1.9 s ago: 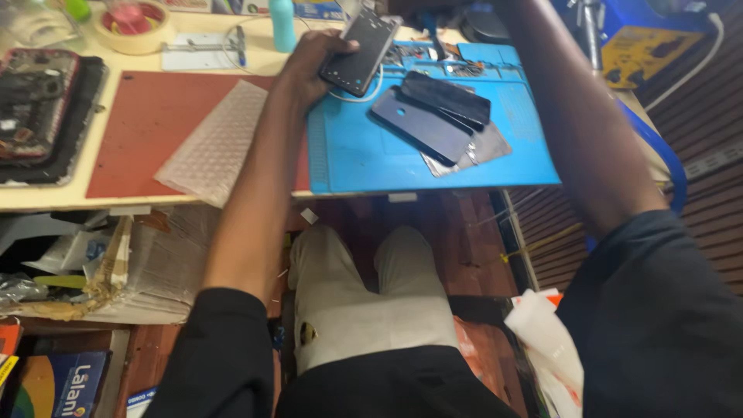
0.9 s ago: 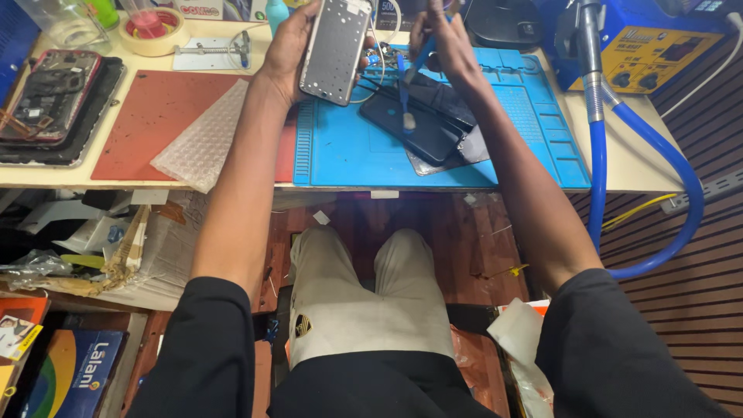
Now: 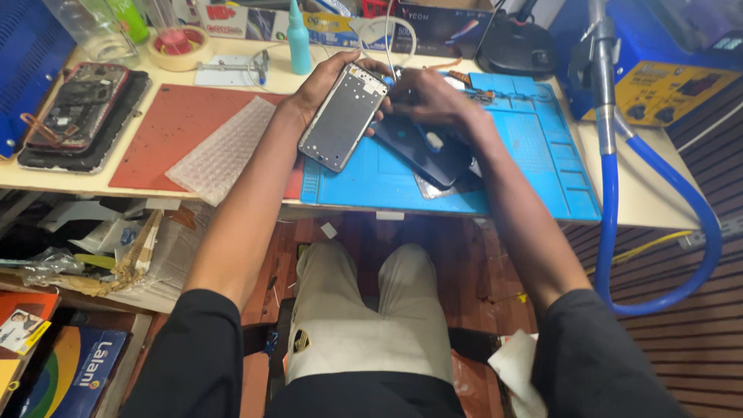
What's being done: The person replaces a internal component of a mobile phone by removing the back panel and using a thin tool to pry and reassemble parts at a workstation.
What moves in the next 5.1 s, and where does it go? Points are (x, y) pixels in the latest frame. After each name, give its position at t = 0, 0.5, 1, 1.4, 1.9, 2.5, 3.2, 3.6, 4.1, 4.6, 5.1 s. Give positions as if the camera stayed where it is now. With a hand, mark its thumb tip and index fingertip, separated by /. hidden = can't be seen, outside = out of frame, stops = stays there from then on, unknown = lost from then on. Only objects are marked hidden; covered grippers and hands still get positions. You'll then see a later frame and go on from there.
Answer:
opened phone chassis: (342, 116) (350, 122) (356, 123) (359, 124) stops
blue-handled cleaning brush: (427, 132) (410, 154) stops
right hand: (396, 107)/(394, 95) (391, 135)/(391, 116) stops

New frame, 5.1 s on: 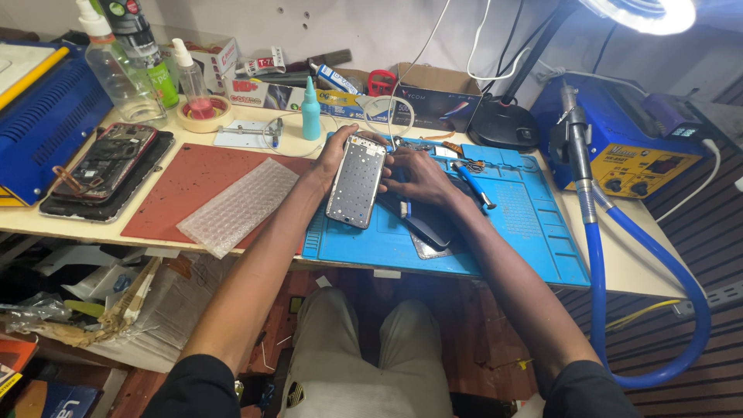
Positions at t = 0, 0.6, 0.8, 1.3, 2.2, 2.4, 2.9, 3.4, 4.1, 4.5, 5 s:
blue-handled cleaning brush: (404, 206) (398, 208) (401, 207) (400, 206) (402, 206) (409, 203) (409, 203) (410, 191) (418, 188) stops
thin black pry tool: hidden hidden hidden hidden hidden hidden hidden hidden (405, 154) (405, 144) (425, 129)
left hand: (354, 123)/(383, 142) (352, 122)/(382, 141) (354, 122)/(385, 141) (353, 123)/(382, 141) (334, 113)/(378, 135) (323, 103)/(378, 123) (304, 112)/(374, 133) (306, 108)/(366, 121) (344, 122)/(374, 128) (347, 124)/(379, 131) (346, 128)/(381, 132)
right hand: (385, 186)/(388, 169) (384, 188)/(387, 169) (383, 187)/(387, 173) (384, 187)/(387, 170) (385, 186)/(388, 175) (387, 182)/(387, 173) (385, 184)/(389, 175) (387, 169)/(391, 168) (405, 140)/(392, 137) (393, 152)/(390, 136) (406, 138)/(396, 134)

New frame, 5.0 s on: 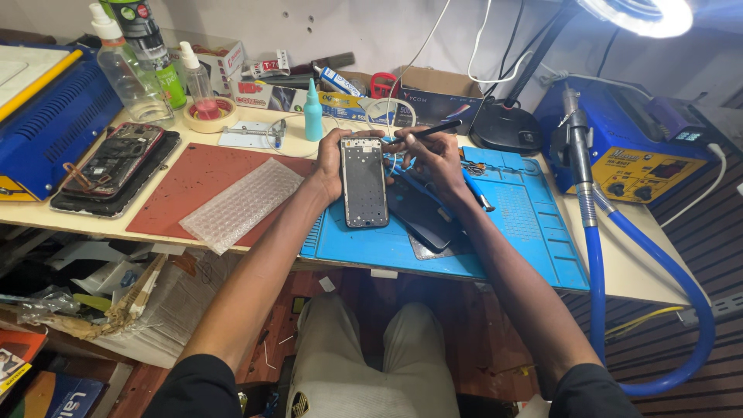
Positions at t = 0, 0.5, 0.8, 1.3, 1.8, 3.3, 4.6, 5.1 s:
opened phone chassis: (363, 181) (363, 182) (363, 181) (364, 181) (377, 178) (401, 178) (396, 186) (391, 183)
blue-handled cleaning brush: (420, 189) (420, 189) (422, 189) (422, 189) (428, 195) hidden (462, 200) (465, 200)
thin black pry tool: (427, 131) (426, 134) (429, 140) (429, 140) (431, 136) (422, 158) (417, 166) (411, 169)
left hand: (349, 131)/(384, 134) (349, 131)/(383, 134) (349, 130)/(383, 133) (349, 130)/(385, 134) (351, 118)/(388, 124) (391, 197)/(399, 146) (377, 147)/(405, 162) (375, 146)/(398, 165)
right hand: (408, 140)/(398, 136) (407, 141)/(397, 135) (405, 143)/(395, 137) (404, 143)/(395, 136) (407, 136)/(399, 126) (390, 162)/(397, 153) (383, 174)/(391, 169) (378, 176)/(386, 170)

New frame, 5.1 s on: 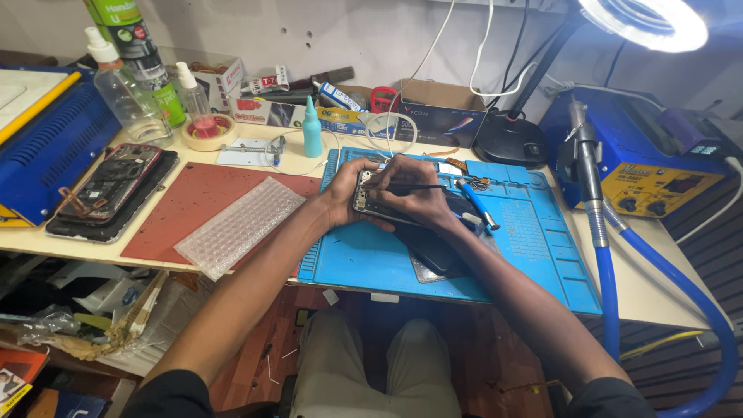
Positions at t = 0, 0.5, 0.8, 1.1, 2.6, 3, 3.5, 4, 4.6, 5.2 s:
left hand: (374, 163)/(397, 181) (375, 165)/(402, 182) (367, 155)/(401, 175) (350, 141)/(399, 171) (363, 145)/(402, 166) (362, 143)/(406, 175) stops

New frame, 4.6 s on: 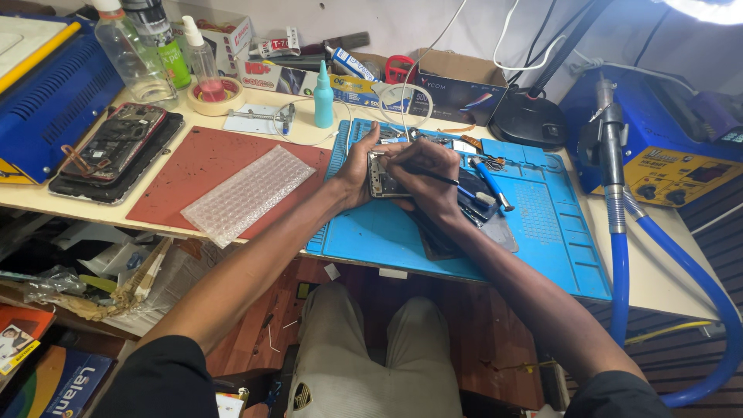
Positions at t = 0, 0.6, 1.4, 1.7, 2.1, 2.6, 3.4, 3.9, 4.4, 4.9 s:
opened phone chassis: (403, 174) (403, 174) (401, 170) (401, 169) (402, 167) (400, 166) (403, 164) (405, 160) (407, 161) (397, 157)
thin black pry tool: (426, 174) (428, 177) (425, 178) (423, 180) (423, 182) (429, 175) (437, 172) (434, 175) (445, 165) (453, 165)
left hand: (373, 120)/(421, 145) (374, 122)/(420, 147) (373, 124)/(418, 143) (372, 122)/(419, 140) (372, 121)/(417, 138) (376, 122)/(418, 137) (377, 123)/(417, 136) (378, 122)/(414, 132) (388, 128)/(419, 132) (366, 109)/(419, 121)
right hand: (388, 165)/(394, 162) (388, 166)/(396, 163) (387, 168)/(391, 164) (389, 165)/(396, 163) (386, 169)/(393, 166) (396, 165)/(401, 159) (398, 160)/(406, 159) (397, 162)/(404, 158) (412, 154)/(418, 153) (416, 147)/(424, 148)

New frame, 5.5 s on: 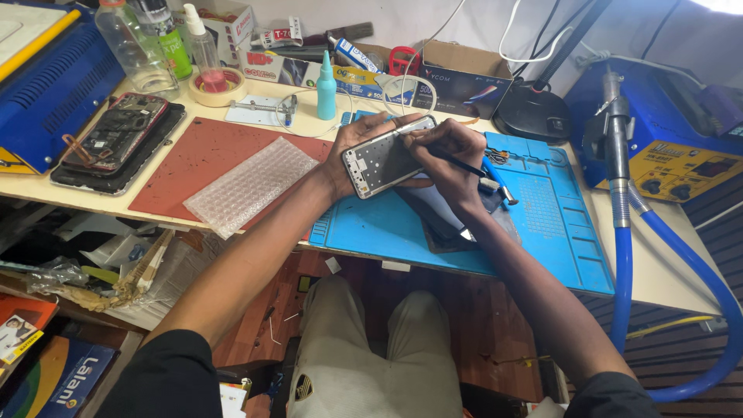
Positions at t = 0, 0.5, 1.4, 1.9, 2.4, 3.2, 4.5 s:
thin black pry tool: (453, 160) (438, 168) (440, 168) (449, 160) (434, 178) (449, 159) (456, 153)
left hand: (382, 111)/(426, 114) (384, 117)/(417, 116) (387, 118)/(421, 117) (394, 122)/(424, 116) (392, 120)/(419, 114) (396, 125)/(426, 119) (400, 127)/(427, 121)
right hand: (411, 143)/(420, 143) (401, 154)/(407, 152) (404, 151)/(410, 151) (415, 142)/(422, 140) (392, 164)/(399, 160) (414, 142)/(423, 141) (425, 133)/(433, 137)

